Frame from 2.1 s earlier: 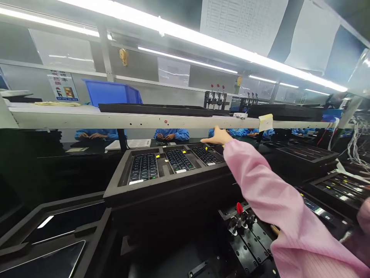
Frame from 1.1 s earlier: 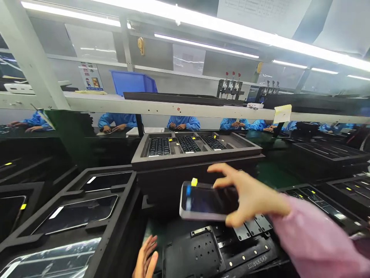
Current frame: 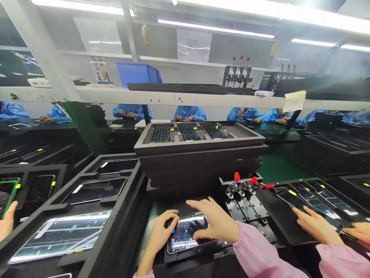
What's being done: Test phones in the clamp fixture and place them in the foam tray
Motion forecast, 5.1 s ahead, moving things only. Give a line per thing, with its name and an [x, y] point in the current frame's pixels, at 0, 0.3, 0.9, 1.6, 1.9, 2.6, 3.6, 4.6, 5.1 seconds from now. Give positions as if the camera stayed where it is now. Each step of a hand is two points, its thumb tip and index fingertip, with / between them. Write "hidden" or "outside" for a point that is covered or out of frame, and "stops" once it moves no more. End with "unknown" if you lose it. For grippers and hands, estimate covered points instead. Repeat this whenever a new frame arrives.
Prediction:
smartphone with yellow tag: [190, 233] [210, 228] [213, 227] [215, 225] stops
black sliding phone holder: [191, 242] [212, 234] [217, 231] [218, 227] [218, 226] [219, 225] [219, 226] [220, 229] [220, 230]
red-handled toggle clamp lever: [237, 177] [238, 183] [242, 198] [233, 198] stops
left hand: [178, 216]/[181, 220] [198, 214]/[201, 220] [204, 218]/[204, 225] [199, 213]/[202, 205] [200, 215]/[202, 207] [200, 214]/[202, 207] [200, 214]/[202, 208] [200, 216]/[203, 210] [199, 229]/[197, 208]
right hand: [196, 235]/[188, 203] [226, 183]/[226, 174] [246, 202]/[245, 192] [244, 212]/[243, 203] [236, 203]/[235, 201] [235, 202]/[235, 202] [233, 201]/[233, 201] [231, 203]/[233, 203] [230, 201]/[232, 203]

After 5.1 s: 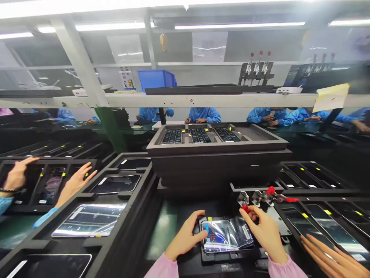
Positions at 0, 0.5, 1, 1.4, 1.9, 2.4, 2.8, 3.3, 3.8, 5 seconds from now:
smartphone with yellow tag: [227, 235] [224, 236] [234, 234] [234, 234] [233, 234] [233, 234] [233, 234] [233, 234] [232, 233] [250, 231]
black sliding phone holder: [228, 242] [226, 243] [237, 241] [237, 241] [235, 241] [235, 241] [236, 241] [235, 241] [235, 240] [253, 239]
red-handled toggle clamp lever: [245, 208] [250, 184] stops
red-handled toggle clamp lever: [271, 191] [271, 191] [271, 189] [259, 206] [261, 206] [260, 208] [258, 209] [260, 207] [260, 207] hidden
red-handled toggle clamp lever: [291, 200] [291, 200] [291, 200] [291, 200] [291, 200] [291, 200] [291, 200] [291, 200] [291, 200] [273, 198]
left hand: [207, 235]/[205, 213] [204, 264]/[204, 218] [219, 262]/[218, 219] [218, 259]/[222, 224] [216, 252]/[218, 216] [216, 251]/[218, 216] [217, 253]/[217, 216] [217, 254]/[218, 217] [219, 255]/[218, 216] [233, 252]/[234, 221]
right hand: [242, 211]/[245, 213] [246, 210]/[252, 222] [268, 193]/[273, 183] [268, 219]/[263, 212] [318, 219]/[301, 220] [342, 218]/[332, 226] [345, 237]/[325, 237] [263, 207]/[265, 205] [264, 207]/[264, 206] [281, 219]/[275, 210]

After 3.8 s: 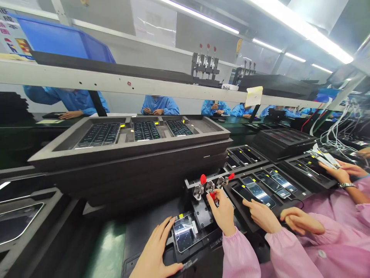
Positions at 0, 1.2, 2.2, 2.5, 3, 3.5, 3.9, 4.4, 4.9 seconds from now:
smartphone with yellow tag: [190, 231] [206, 221] [205, 221] [205, 221] [205, 221] [206, 222] [205, 222] [199, 229] [133, 272]
black sliding phone holder: [192, 237] [208, 228] [207, 228] [207, 228] [208, 228] [208, 230] [208, 230] [201, 236] [142, 270]
red-handled toggle clamp lever: [231, 177] [220, 185] [220, 186] [220, 186] [220, 185] [220, 185] [221, 184] [221, 182] [231, 184]
left hand: [177, 261]/[174, 220] [191, 250]/[191, 218] [193, 251]/[189, 214] unknown
right hand: [215, 196]/[215, 194] [227, 202]/[224, 194] [220, 192]/[221, 199] [220, 191]/[221, 199] [234, 192]/[232, 192] [228, 194]/[225, 199] [221, 191]/[221, 200] [223, 188]/[221, 188] [175, 248]/[172, 233]

